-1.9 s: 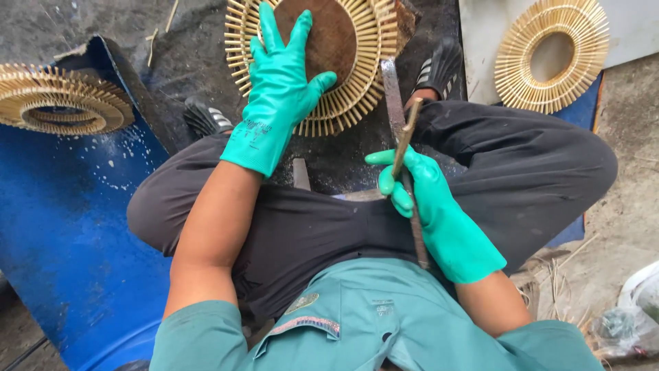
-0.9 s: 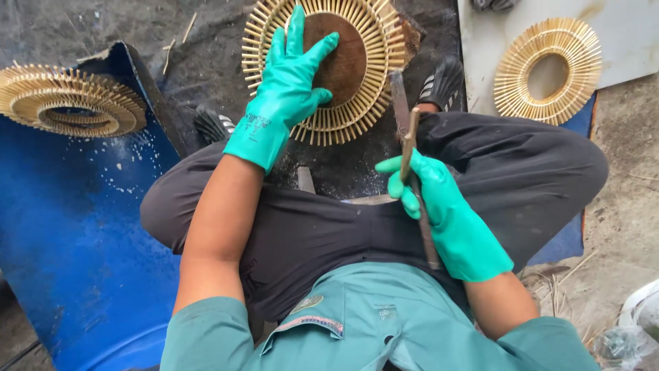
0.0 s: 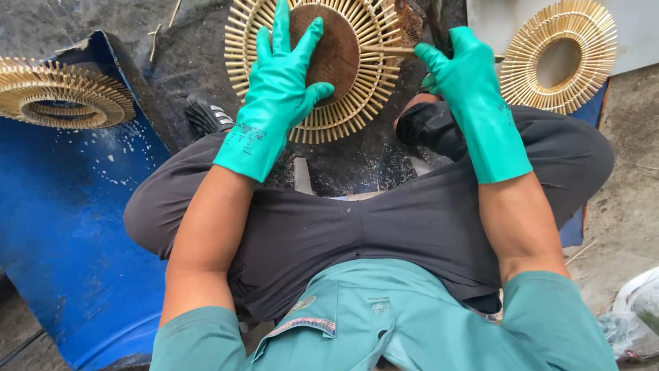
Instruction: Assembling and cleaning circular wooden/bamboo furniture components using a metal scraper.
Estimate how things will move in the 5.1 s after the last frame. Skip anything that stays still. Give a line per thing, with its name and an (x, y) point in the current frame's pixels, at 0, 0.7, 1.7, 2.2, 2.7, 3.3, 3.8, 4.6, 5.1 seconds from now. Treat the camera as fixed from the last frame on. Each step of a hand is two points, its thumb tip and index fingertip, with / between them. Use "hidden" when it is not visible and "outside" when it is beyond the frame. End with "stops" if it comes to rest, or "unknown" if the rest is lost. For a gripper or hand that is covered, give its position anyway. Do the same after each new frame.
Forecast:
long metal scraper blade: (441, 31) (498, 136) (452, 43) (488, 94) (501, 31) (448, 31) (490, 70) (455, 26) (466, 19)
thin bamboo stick: (427, 54) (399, 111) (425, 56) (395, 86) (432, 47) (425, 51) (406, 74) (426, 44) (434, 34)
right hand: (421, 51)/(434, 46) (408, 107)/(405, 97) (421, 53)/(435, 54) (407, 84)/(406, 78) (441, 43)/(448, 40) (418, 48)/(433, 46) (417, 66)/(418, 58) (425, 37)/(437, 38) (430, 31)/(443, 33)

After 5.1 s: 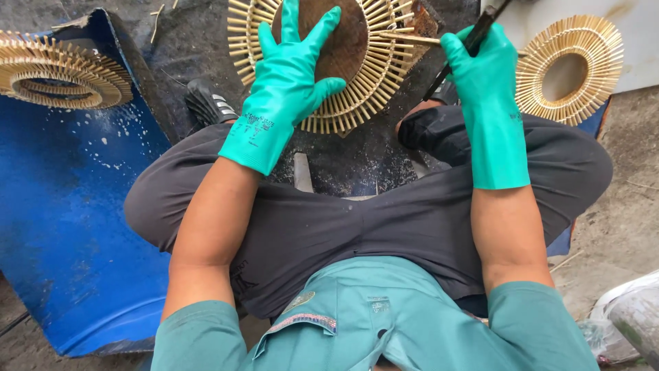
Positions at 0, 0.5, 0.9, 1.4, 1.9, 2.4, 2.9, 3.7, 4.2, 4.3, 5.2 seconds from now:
long metal scraper blade: (478, 31) (449, 145) (418, 176) (428, 146) (423, 152) (448, 148) (468, 37) (423, 156) (424, 149) (410, 158) (436, 164)
thin bamboo stick: (445, 43) (415, 136) (393, 154) (408, 148) (404, 159) (409, 159) (442, 51) (409, 164) (412, 153) (397, 158) (408, 166)
left hand: (338, 89)/(336, 14) (335, 90)/(333, 16) (335, 89)/(333, 17) (332, 95)/(345, 26) (337, 89)/(339, 20) (337, 92)/(342, 24) (340, 89)/(343, 12) (338, 86)/(330, 10) (339, 86)/(325, 10) (339, 84)/(325, 8) (330, 96)/(333, 28)
right hand: (442, 40)/(453, 43) (444, 125)/(434, 97) (416, 146)/(408, 123) (427, 137)/(419, 112) (419, 146)/(407, 123) (437, 143)/(438, 110) (438, 45)/(459, 40) (420, 137)/(402, 122) (420, 134)/(401, 118) (417, 135)/(399, 120) (428, 155)/(424, 132)

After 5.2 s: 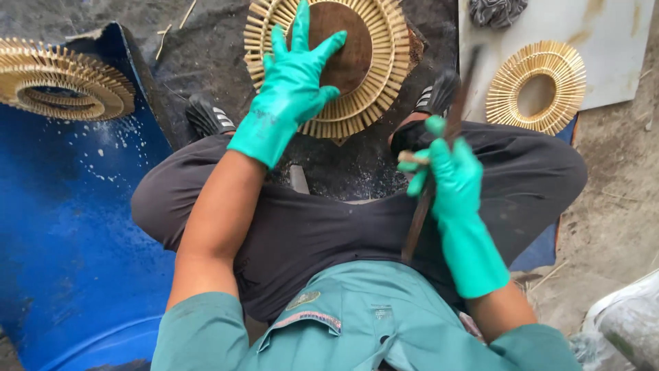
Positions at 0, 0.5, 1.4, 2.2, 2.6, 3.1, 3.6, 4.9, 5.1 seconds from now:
spoked bamboo ring with wooden center disc: (328, 54) (336, 60) (333, 61) (323, 62) (328, 67) (324, 64) (327, 65) (330, 58) (339, 62)
long metal scraper blade: (441, 155) (453, 59) (443, 61) (489, 129) (503, 133) (489, 127) (494, 130) (498, 55) (494, 62)
thin bamboo stick: (414, 159) (433, 71) (431, 65) (407, 104) (401, 121) (409, 105) (410, 108) (451, 50) (469, 27)
left hand: (336, 100)/(340, 35) (340, 97)/(332, 28) (340, 98)/(329, 30) (336, 101)/(334, 37) (333, 104)/(338, 42) (337, 106)/(335, 40) (338, 106)/(334, 36) (328, 91)/(321, 32) (289, 60)/(261, 19)
right hand: (434, 144)/(427, 127) (428, 66)/(449, 62) (422, 60)/(441, 57) (422, 107)/(421, 95) (408, 113)/(404, 106) (420, 104)/(420, 92) (422, 107)/(421, 98) (475, 45)/(459, 61) (485, 44)/(466, 56)

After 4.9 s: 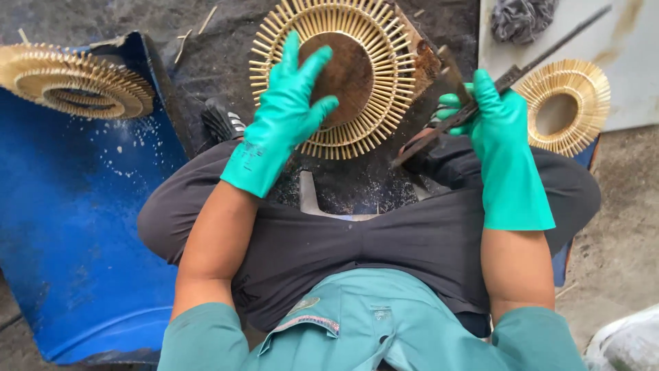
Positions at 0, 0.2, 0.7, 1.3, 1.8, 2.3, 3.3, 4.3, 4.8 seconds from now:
spoked bamboo ring with wooden center disc: (333, 77) (342, 82) (347, 79) (350, 68) (443, 58) (312, 69) (302, 68) stops
long metal scraper blade: (501, 83) (500, 86) (442, 88) (410, 44) (449, 54) (497, 67) (402, 161) (402, 151) (404, 154)
thin bamboo stick: (454, 75) (476, 51) hidden hidden hidden hidden hidden hidden hidden
left hand: (329, 109)/(325, 53) (293, 77)/(267, 37) (267, 84)/(269, 83) (306, 106)/(321, 78) (427, 100)/(412, 65) (320, 83)/(302, 54) (330, 108)/(322, 19) (332, 105)/(320, 21) (327, 106)/(330, 26)
right hand: (478, 73)/(462, 86) (491, 69)/(472, 79) (438, 63)/(428, 65) (400, 42)/(393, 46) (452, 37)/(439, 38) (508, 52)/(502, 17) (401, 143)/(395, 129) (398, 136)/(398, 120) (398, 134)/(396, 117)

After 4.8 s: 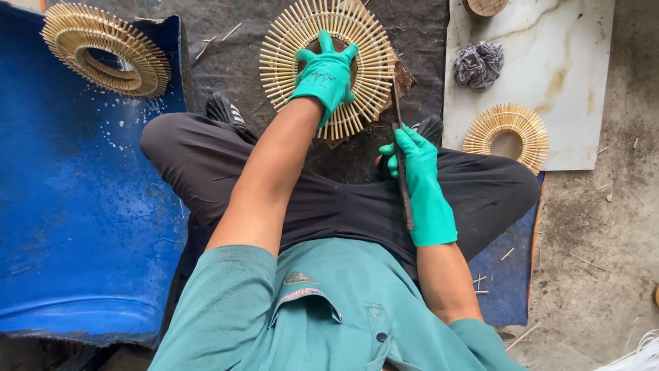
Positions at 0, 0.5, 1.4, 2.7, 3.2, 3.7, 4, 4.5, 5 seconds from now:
left hand: (344, 103)/(355, 45) (347, 102)/(353, 44) (346, 101)/(343, 33) (342, 103)/(346, 35) (348, 99)/(351, 37) (341, 103)/(345, 33) (348, 98)/(348, 37) (342, 98)/(345, 32) (345, 99)/(351, 36)

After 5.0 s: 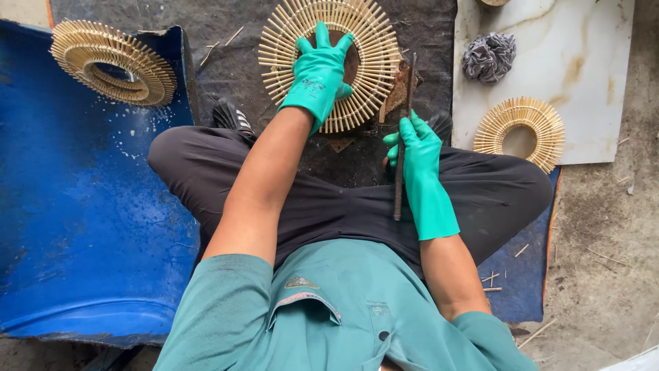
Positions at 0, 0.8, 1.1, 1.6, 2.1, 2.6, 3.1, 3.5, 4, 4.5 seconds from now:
spoked bamboo ring with wooden center disc: (329, 61) (333, 57) (335, 60) (337, 57) (340, 58) (342, 60) stops
long metal scraper blade: (405, 136) (406, 134) (411, 140) (410, 135) (414, 134) (416, 134) (416, 134) (418, 136) stops
right hand: (403, 122)/(404, 111) (408, 118)/(406, 108) (408, 119)/(406, 110) (407, 119)/(405, 109) (411, 119)/(412, 109) (413, 117)/(414, 107) (415, 119)/(417, 109) (414, 121)/(412, 112) (418, 122)/(419, 110) (417, 120)/(418, 111)

